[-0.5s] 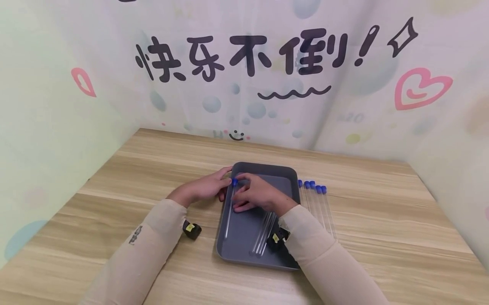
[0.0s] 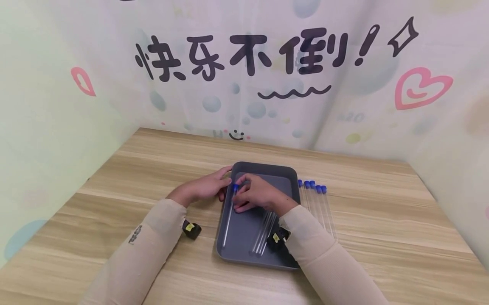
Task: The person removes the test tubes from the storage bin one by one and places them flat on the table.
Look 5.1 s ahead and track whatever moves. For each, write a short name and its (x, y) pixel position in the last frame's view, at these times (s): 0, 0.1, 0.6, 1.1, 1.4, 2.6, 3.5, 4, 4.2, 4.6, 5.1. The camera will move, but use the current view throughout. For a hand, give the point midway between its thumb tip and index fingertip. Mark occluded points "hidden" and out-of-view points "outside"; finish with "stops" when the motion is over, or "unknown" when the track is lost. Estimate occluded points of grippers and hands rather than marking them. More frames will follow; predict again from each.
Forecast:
clear test tube with blue cap: (229, 217) (229, 217) (229, 218) (230, 219) (234, 218) (249, 198) (304, 195) (324, 200) (328, 202) (337, 203) (342, 205)
right hand: (234, 192) (234, 192) (233, 194) (233, 194) (234, 192) (249, 173) (299, 168) (317, 174) (322, 176) (329, 177) (333, 183)

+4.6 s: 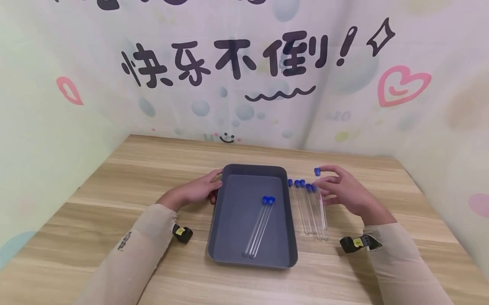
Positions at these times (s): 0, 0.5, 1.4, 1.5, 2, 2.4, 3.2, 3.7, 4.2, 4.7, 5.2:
clear test tube with blue cap: (321, 201) (326, 203) (326, 209) (326, 209) (325, 211) stops
right hand: (317, 176) (321, 181) (318, 188) (318, 189) (318, 189) (320, 185) (303, 179) (277, 176) (254, 181) (247, 189) (246, 196)

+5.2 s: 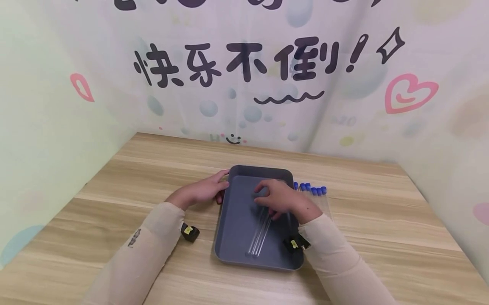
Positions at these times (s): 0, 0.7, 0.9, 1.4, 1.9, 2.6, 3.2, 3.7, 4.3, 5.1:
clear test tube with blue cap: (265, 229) (257, 222) (258, 221) (259, 221) (260, 221) (260, 223) (260, 227) (260, 222) (261, 217) (263, 205)
clear test tube with blue cap: (259, 228) (251, 224) (252, 224) (253, 223) (226, 225) stops
right hand: (253, 197) (250, 191) (252, 189) (254, 192) (252, 196) (252, 201) (253, 204) (252, 198) (253, 191) (256, 178)

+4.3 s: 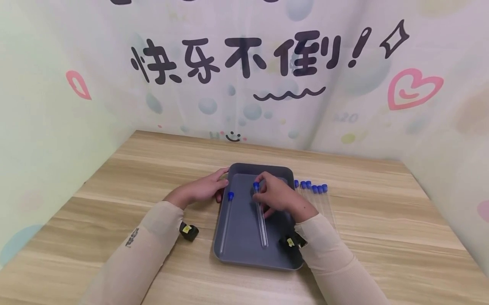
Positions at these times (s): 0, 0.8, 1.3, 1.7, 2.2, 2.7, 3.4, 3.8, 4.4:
clear test tube with blue cap: (261, 215) (263, 204) (268, 198) (275, 197) (294, 195) (317, 201) (333, 205) (338, 207) (341, 212)
right hand: (253, 190) (256, 177) (260, 170) (267, 170) (286, 169) (310, 174) (325, 179) (329, 182) (330, 190)

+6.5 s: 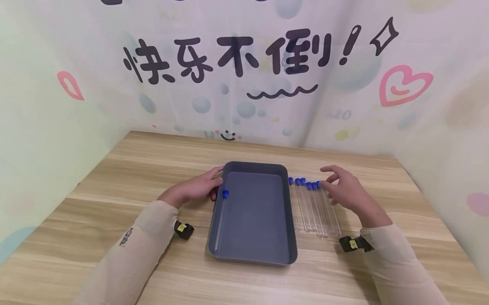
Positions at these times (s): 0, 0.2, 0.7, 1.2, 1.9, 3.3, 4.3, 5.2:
right hand: (318, 175) (312, 170) (283, 166) (261, 166) (237, 171) (227, 190) (225, 198) (226, 199)

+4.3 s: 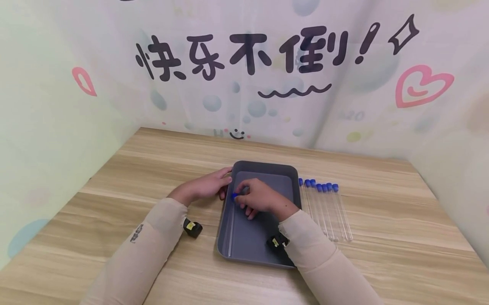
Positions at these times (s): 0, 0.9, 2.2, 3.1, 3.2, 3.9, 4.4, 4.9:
clear test tube with blue cap: (231, 225) (234, 224) (234, 221) (243, 207) (243, 206) (248, 198) (252, 186) (274, 183)
right hand: (234, 198) (235, 198) (233, 196) (239, 182) (239, 180) (244, 171) (252, 158) (276, 156)

